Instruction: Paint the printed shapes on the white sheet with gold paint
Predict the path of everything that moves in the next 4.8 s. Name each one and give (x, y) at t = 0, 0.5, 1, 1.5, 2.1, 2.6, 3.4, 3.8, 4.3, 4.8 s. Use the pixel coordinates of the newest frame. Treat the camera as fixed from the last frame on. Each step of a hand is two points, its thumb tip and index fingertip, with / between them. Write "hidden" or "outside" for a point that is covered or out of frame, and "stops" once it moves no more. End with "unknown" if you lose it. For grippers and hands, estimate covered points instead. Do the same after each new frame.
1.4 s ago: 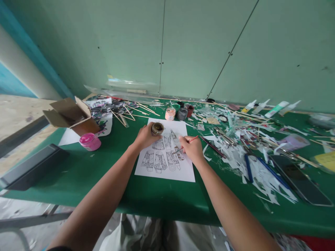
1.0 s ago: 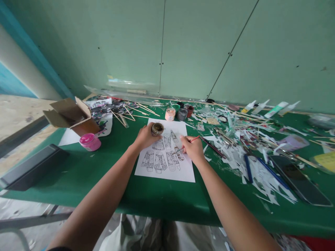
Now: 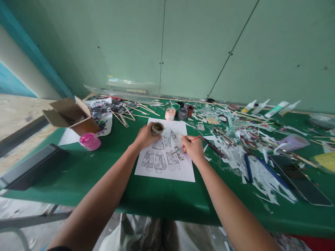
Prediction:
open jar of gold paint: (157, 130) (157, 129) (157, 129) (157, 129) (157, 129) (157, 129) (157, 129) (157, 129) (162, 133) (164, 137)
left hand: (160, 137)/(157, 127) (160, 137)/(157, 127) (160, 137)/(157, 127) (160, 137)/(157, 127) (160, 136)/(157, 127) (160, 136)/(157, 127) (160, 136)/(157, 127) (161, 136)/(159, 126) (164, 140)/(166, 128) (164, 143)/(169, 131)
right hand: (180, 135)/(184, 147) (182, 132)/(183, 146) (179, 136)/(183, 148) (179, 136)/(183, 148) (178, 136)/(182, 148) (179, 136)/(183, 149) (179, 136)/(183, 148) (182, 133)/(185, 145) (197, 127)/(190, 138) (183, 133)/(179, 139)

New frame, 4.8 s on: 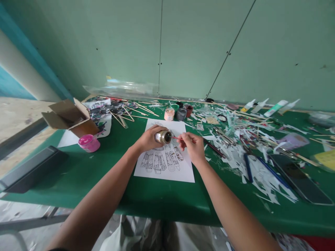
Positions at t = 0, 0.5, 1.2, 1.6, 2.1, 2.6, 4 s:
open jar of gold paint: (163, 137) (162, 135) (158, 130) stops
thin red paintbrush: (183, 139) (188, 136) (183, 146) (183, 147) (182, 147) (183, 147) (185, 145)
left hand: (164, 144)/(168, 131) (163, 142)/(166, 129) (162, 137)/(160, 128) stops
right hand: (182, 133)/(178, 139) (193, 127)/(189, 136) (178, 135)/(182, 147) (177, 136)/(181, 148) stops

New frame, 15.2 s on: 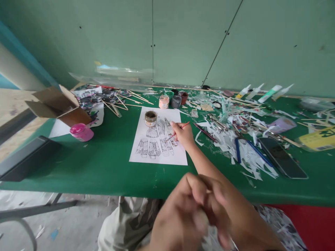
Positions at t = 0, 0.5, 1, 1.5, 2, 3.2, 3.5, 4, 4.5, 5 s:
thin red paintbrush: (178, 132) (179, 132) (178, 132) (181, 124) (175, 127) (174, 124) (180, 126) (178, 131) stops
right hand: (171, 121)/(175, 134) (171, 120)/(173, 134) (175, 118)/(174, 133) (188, 113)/(177, 124) (181, 120)/(173, 128) (179, 116)/(173, 125) (182, 114)/(176, 128) (168, 123)/(174, 135) stops

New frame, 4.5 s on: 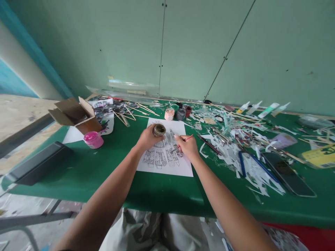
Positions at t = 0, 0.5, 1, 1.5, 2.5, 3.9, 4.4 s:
right hand: (174, 135)/(179, 146) (175, 135)/(180, 147) (175, 135)/(179, 146) (174, 135)/(180, 146) (178, 132)/(180, 146) (172, 137)/(178, 148) (170, 141)/(176, 150)

